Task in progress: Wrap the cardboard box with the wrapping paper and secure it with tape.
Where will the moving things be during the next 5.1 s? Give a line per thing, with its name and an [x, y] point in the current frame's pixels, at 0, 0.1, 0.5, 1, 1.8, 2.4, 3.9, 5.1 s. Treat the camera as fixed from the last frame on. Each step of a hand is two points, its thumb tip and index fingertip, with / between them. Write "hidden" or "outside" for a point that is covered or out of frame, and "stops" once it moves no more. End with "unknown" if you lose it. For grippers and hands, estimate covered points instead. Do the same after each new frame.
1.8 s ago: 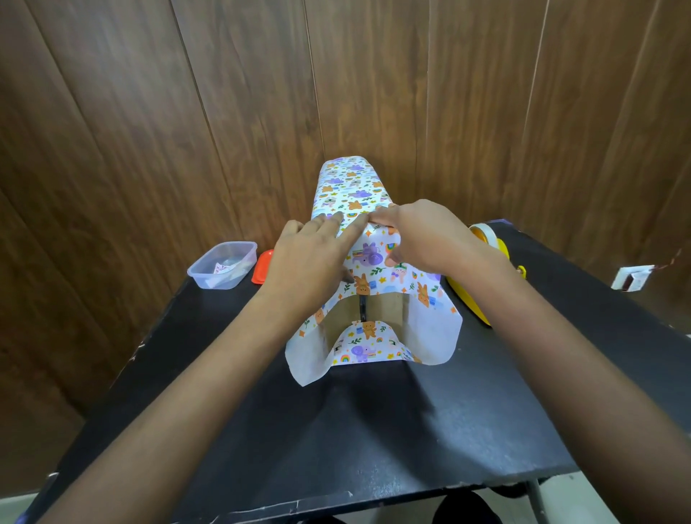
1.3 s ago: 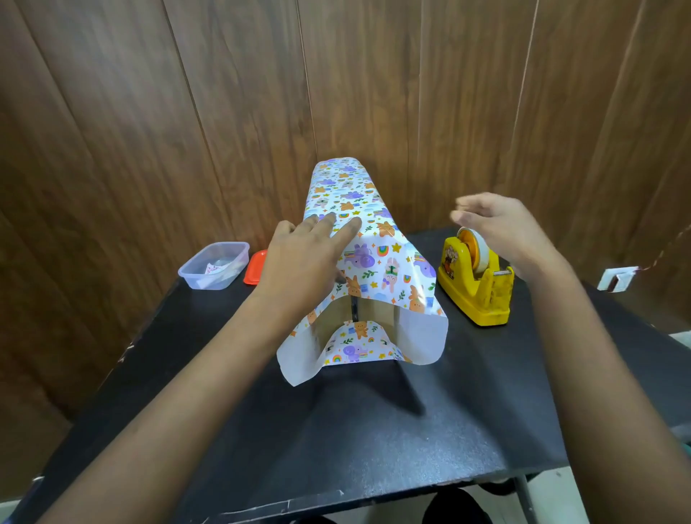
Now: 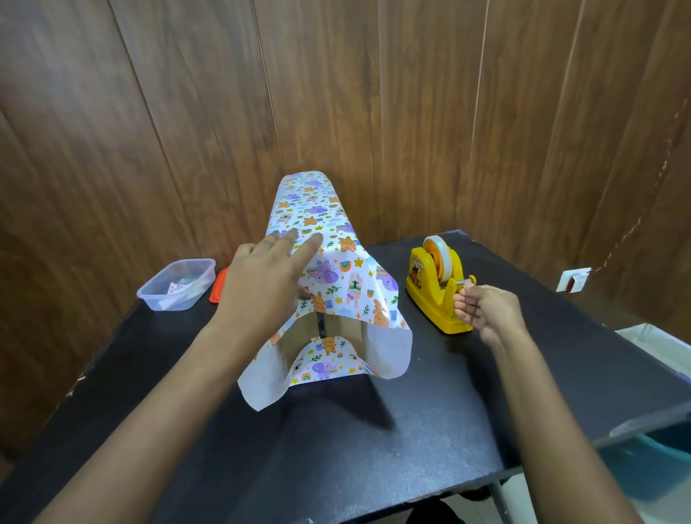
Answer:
cardboard box in patterned wrapping paper: [322, 277] [321, 277] [321, 277] [322, 277] [323, 277] [319, 277] [279, 283] [318, 300]
piece of clear tape: [462, 285] [462, 287] [393, 291] [314, 312] [318, 317] hidden hidden hidden
left hand: [290, 314]/[301, 250] [290, 313]/[302, 249] [301, 313]/[306, 248] [299, 301]/[307, 241] [298, 309]/[305, 241] [294, 300]/[307, 240] [215, 253]/[237, 246] [233, 306]/[257, 311]
right hand: [463, 286]/[459, 292] [462, 294]/[454, 294] [401, 288]/[390, 293] [316, 315]/[321, 318] [323, 318]/[330, 346] [345, 301]/[343, 329] [363, 325]/[354, 337] [392, 272]/[387, 286]

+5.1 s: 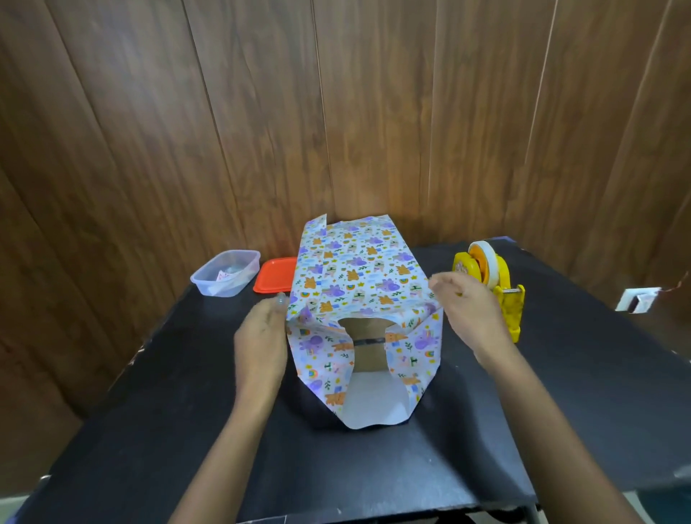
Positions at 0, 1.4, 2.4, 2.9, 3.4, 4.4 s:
left hand: [278, 296]/[300, 303] [301, 321]/[309, 327] [318, 332]/[312, 335] [301, 310]/[300, 326] [300, 319]/[299, 333] [302, 321]/[303, 331]
right hand: [435, 275]/[428, 289] [416, 299]/[409, 312] [409, 321]/[405, 320] [416, 293]/[412, 306] [426, 301]/[415, 325] [415, 308]/[420, 331]

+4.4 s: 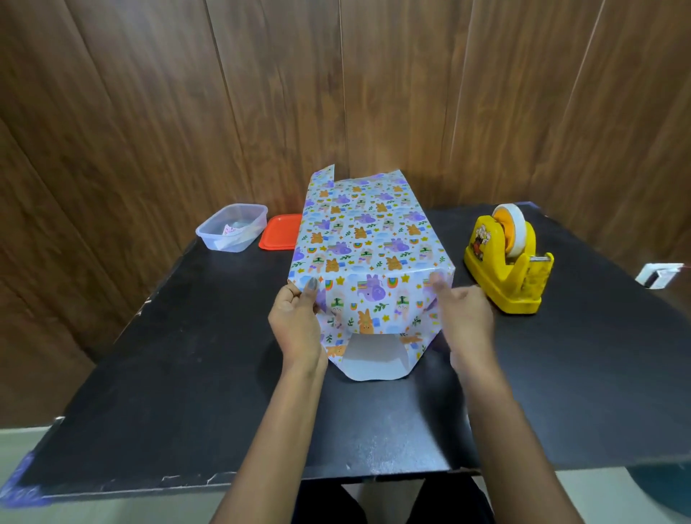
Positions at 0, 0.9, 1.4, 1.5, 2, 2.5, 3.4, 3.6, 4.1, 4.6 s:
piece of clear tape: hidden hidden hidden hidden hidden hidden [536, 260] [538, 265] [536, 266] [461, 292]
left hand: [314, 280]/[315, 292] [326, 298]/[325, 304] [328, 298]/[291, 286] [326, 295]/[303, 253] [318, 297]/[383, 273] [331, 298]/[383, 285] [319, 308]/[384, 284] [318, 308]/[384, 283] [322, 310]/[388, 284] [327, 309]/[389, 286]
right hand: [435, 273]/[438, 297] [404, 305]/[419, 316] [401, 301]/[410, 311] [401, 300]/[409, 309] [404, 293]/[425, 322] [439, 284]/[450, 303] [535, 266]/[537, 276] [532, 266]/[530, 271] [532, 270]/[528, 271] [458, 288]/[462, 296]

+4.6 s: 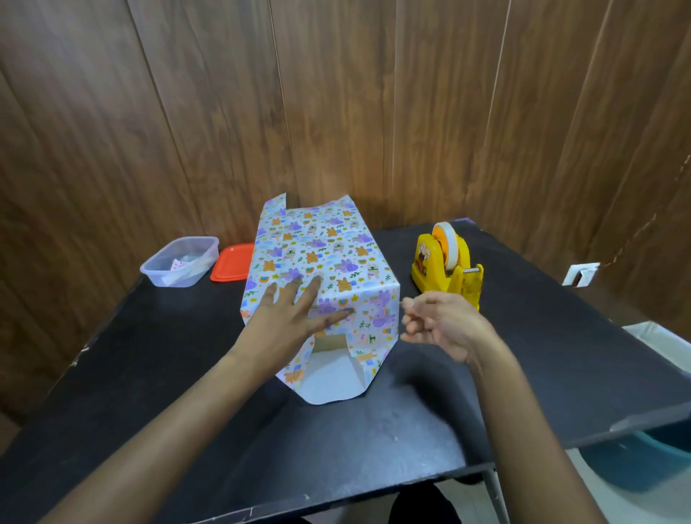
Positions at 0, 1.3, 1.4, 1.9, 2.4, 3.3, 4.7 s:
piece of clear tape: [405, 306] [379, 332] hidden hidden hidden hidden hidden
piece of clear tape: hidden hidden hidden hidden [472, 277] [302, 347] [285, 331]
left hand: [281, 336]/[340, 307] [288, 336]/[345, 306] [299, 329]/[351, 299] [284, 339]/[346, 302] [287, 339]/[347, 302] [289, 322]/[293, 284] [277, 318]/[295, 290]
right hand: [403, 303]/[406, 310] [379, 325]/[390, 340] [416, 292]/[423, 310] [466, 258]/[466, 259] [472, 288]/[466, 286] [303, 347]/[298, 350] [284, 333]/[286, 334]

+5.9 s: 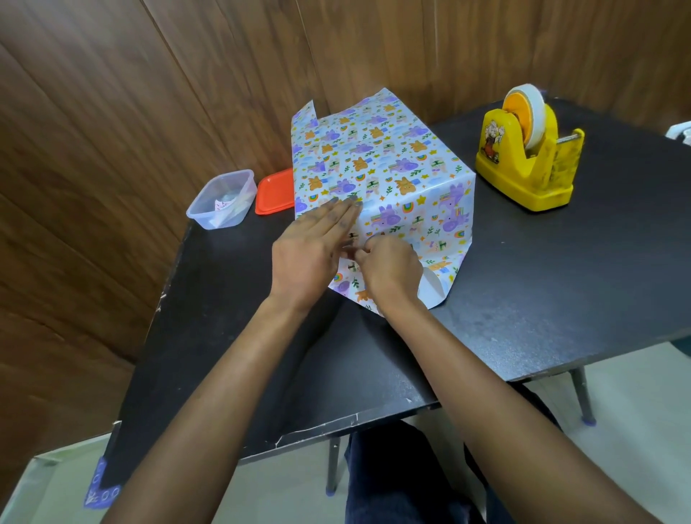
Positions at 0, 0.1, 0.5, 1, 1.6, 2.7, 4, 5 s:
cardboard box in patterned wrapping paper: [381, 186] [381, 186] [379, 186] [380, 190] [380, 180] [396, 196] [386, 180] [389, 176]
left hand: [336, 231]/[353, 204] [339, 232]/[354, 205] [336, 240]/[353, 204] [320, 211]/[310, 192] [305, 220]/[309, 194] [315, 191]/[343, 190] [323, 224]/[333, 232] [358, 237]/[352, 237]
right hand: [357, 242]/[366, 252] [357, 244]/[367, 253] [366, 244]/[388, 265] [488, 173]/[468, 209] [475, 142]/[445, 174] [481, 148]/[477, 162] [474, 168]/[469, 187] [457, 204]/[456, 202]

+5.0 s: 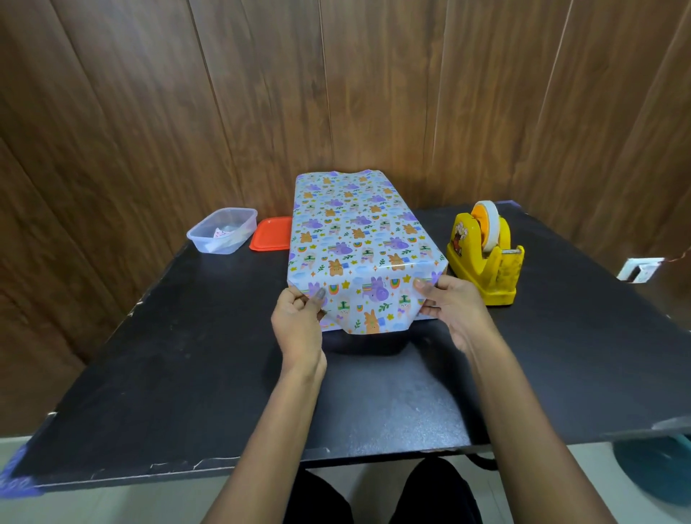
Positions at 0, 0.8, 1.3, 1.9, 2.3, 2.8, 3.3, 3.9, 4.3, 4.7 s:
piece of clear tape: hidden hidden hidden hidden hidden [510, 233] [512, 255] stops
left hand: [323, 290]/[316, 290] [331, 311]/[338, 320] [342, 303]/[376, 252] [331, 316]/[384, 266] [326, 314]/[384, 269] [332, 311]/[395, 269] [332, 307]/[397, 270] [334, 307]/[400, 271] [342, 304]/[399, 273] [331, 309]/[399, 270]
right hand: [412, 282]/[411, 281] [400, 306]/[404, 314] [398, 303]/[406, 314] [403, 297]/[423, 319] [488, 238]/[487, 249] [509, 231]/[511, 236] [508, 260]/[500, 260] [513, 267]/[505, 260] [510, 268]/[504, 256] [511, 261]/[504, 260]

